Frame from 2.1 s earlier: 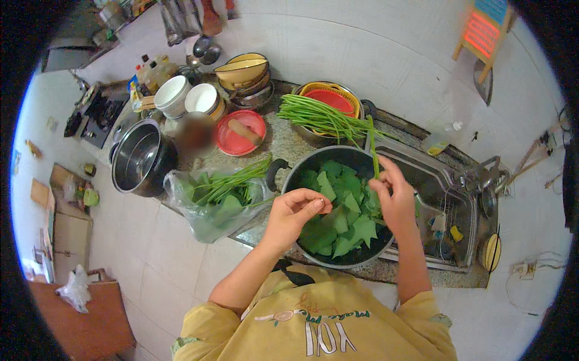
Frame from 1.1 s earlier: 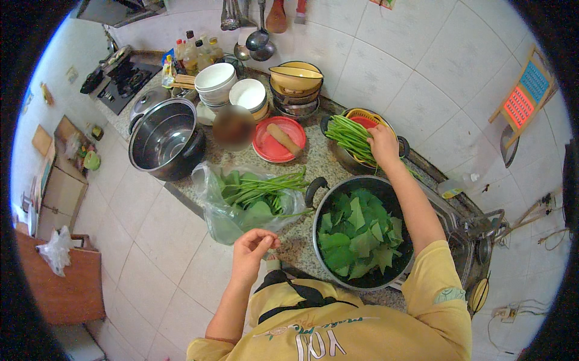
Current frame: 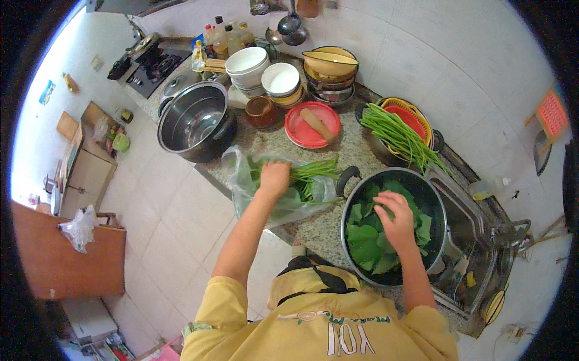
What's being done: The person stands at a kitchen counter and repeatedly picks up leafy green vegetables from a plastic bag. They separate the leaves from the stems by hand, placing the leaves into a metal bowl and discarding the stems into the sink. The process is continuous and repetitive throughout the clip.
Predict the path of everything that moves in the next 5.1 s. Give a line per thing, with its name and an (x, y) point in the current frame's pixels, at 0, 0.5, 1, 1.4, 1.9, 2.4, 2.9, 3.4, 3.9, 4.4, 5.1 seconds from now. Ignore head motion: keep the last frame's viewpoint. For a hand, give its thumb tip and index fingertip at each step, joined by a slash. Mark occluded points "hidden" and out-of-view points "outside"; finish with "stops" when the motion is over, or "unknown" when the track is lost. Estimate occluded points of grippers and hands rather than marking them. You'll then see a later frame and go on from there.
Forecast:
long green vegetable stem: hidden (319, 157) (407, 226) (411, 237) (399, 235) (396, 254) (399, 268) (406, 274) (383, 248) (402, 275) (377, 232)
left hand: (283, 173)/(289, 166) (299, 170)/(301, 164) (333, 211)/(340, 201) (358, 225)/(365, 218) (327, 212)/(332, 203) (386, 254)/(396, 248) (394, 275)/(410, 252) (395, 269)/(403, 265) (397, 267)/(406, 262) (404, 281)/(406, 273) (373, 234)/(384, 228)
right hand: (378, 209)/(378, 202) (391, 233)/(391, 224) (430, 233)/(422, 228) (433, 243)/(425, 239) (426, 255)/(434, 247) (415, 267)/(425, 257) (432, 274)/(435, 270) (411, 289)/(427, 285) (416, 282)/(424, 273) (406, 287)/(413, 278) (470, 254)/(476, 252)

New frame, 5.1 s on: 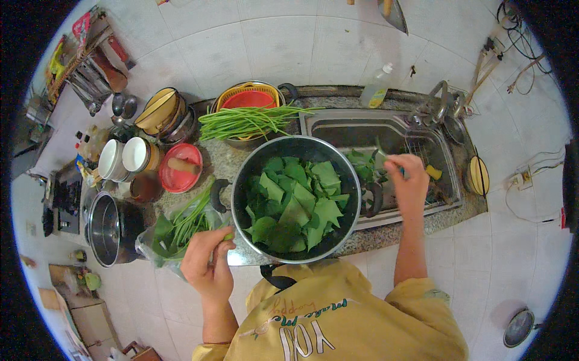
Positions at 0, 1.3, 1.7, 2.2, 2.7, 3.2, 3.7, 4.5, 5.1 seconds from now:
long green vegetable stem: (226, 237) (242, 217) (243, 216) (228, 105) (232, 112) hidden hidden hidden hidden
pair of large green leaves with stems: hidden hidden hidden hidden hidden (190, 223) (180, 225) (203, 239) (207, 247)
left hand: (228, 240)/(227, 231) (184, 214)/(183, 212) (222, 226)/(216, 222) (217, 247)/(219, 244) (209, 247)/(212, 245) (195, 224)/(194, 220) (179, 222)/(177, 217) (211, 233)/(211, 228) (228, 236)/(226, 227)
right hand: (384, 167)/(389, 160) (305, 226)/(295, 225) (269, 219)/(260, 203) (236, 106)/(233, 102) (236, 112)/(234, 106) (235, 168)/(229, 164) (270, 195)/(266, 192) (226, 206)/(220, 205) (245, 200)/(237, 186)

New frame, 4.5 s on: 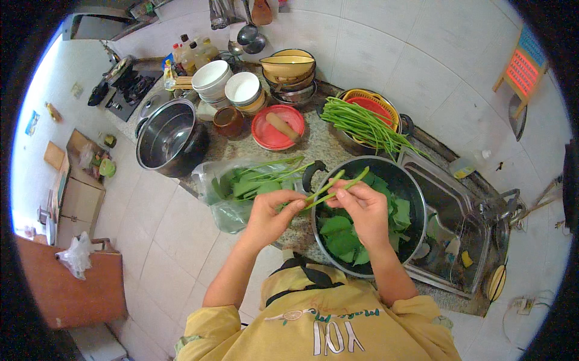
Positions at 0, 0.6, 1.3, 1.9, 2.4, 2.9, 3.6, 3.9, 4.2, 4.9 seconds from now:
pair of large green leaves with stems: (294, 206) (303, 216) (279, 224) (279, 226) (298, 228) (295, 234) (310, 265) (309, 266) (305, 263) (299, 256)
left hand: (304, 204)/(304, 200) (326, 217)/(330, 208) (339, 220)/(343, 210) (344, 240)/(347, 232) (345, 247)/(350, 236) (335, 236)/(344, 226) (349, 241)/(351, 242) (347, 234)/(347, 244) (334, 218)/(336, 235) (343, 223)/(342, 219)
right hand: (341, 191)/(333, 186) (370, 197)/(367, 182) (367, 219)/(369, 209) (362, 236)/(360, 228) (358, 238)/(356, 234) (371, 237)/(368, 227) (361, 242)/(354, 238) (368, 238)/(356, 239) (382, 228)/(374, 235) (362, 224)/(362, 216)

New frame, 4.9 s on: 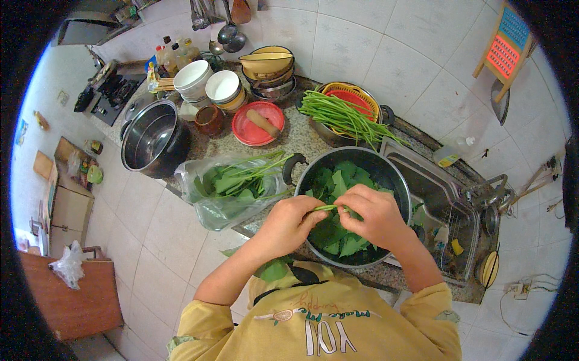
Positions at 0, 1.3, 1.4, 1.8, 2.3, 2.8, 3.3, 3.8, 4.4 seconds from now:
pair of large green leaves with stems: (280, 248) (306, 227) (304, 227) (336, 238) (364, 236) (359, 239) (344, 249) (350, 237) (351, 231)
left hand: (323, 212)/(323, 209) (343, 221)/(344, 216) (337, 223)/(338, 219) (347, 253)/(357, 253) (379, 196)/(385, 185) (355, 186)/(367, 168) (352, 188)/(364, 174) (346, 222)/(346, 219) (351, 208)/(353, 204)
right hand: (342, 213)/(342, 204) (359, 229)/(359, 220) (355, 231)/(356, 223) (370, 261)/(364, 258) (433, 210)/(443, 198) (386, 224)/(382, 208) (342, 240)/(342, 238) (369, 221)/(360, 221) (366, 226)/(361, 223)

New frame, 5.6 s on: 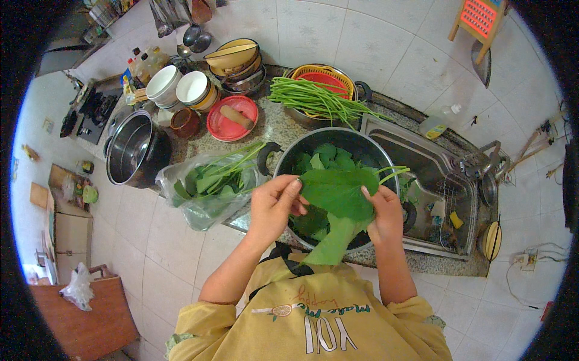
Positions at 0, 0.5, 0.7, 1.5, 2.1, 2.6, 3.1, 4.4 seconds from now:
pair of large green leaves with stems: (340, 197) (349, 201) (350, 207) (325, 201) (343, 201) (348, 195) (332, 198) (450, 215)
left hand: (296, 182)/(303, 187) (324, 236)/(342, 218) (313, 225)/(333, 212) (290, 186)/(301, 179) (311, 180)/(320, 175) (318, 177)/(321, 173) (291, 184)/(291, 174) (438, 200)/(436, 191)
right hand: (365, 189)/(364, 189) (369, 183)/(368, 177) (377, 183)/(373, 178) (436, 186)/(437, 182) (395, 189)/(387, 185) (373, 188)/(371, 184) (375, 199)/(362, 181) (457, 228)/(458, 206)

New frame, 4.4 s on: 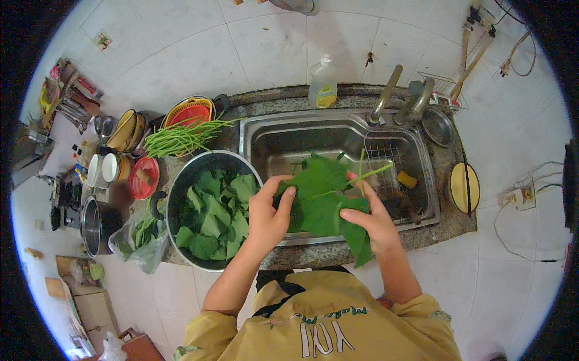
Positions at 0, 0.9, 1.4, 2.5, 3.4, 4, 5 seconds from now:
pair of large green leaves with stems: (326, 199) (346, 185) (349, 196) (367, 191) (347, 200) (357, 183) (347, 207)
left hand: (290, 189)/(288, 179) (332, 199)/(331, 181) (331, 196)/(331, 188) (299, 192)/(294, 188) (334, 221)/(343, 215) (272, 175)/(273, 174) (342, 199)/(347, 156)
right hand: (345, 211)/(348, 179) (349, 192)/(350, 186) (339, 207)/(346, 198) (377, 223)/(390, 221) (362, 217)/(363, 214) (386, 197)/(383, 183) (374, 202)/(370, 191)

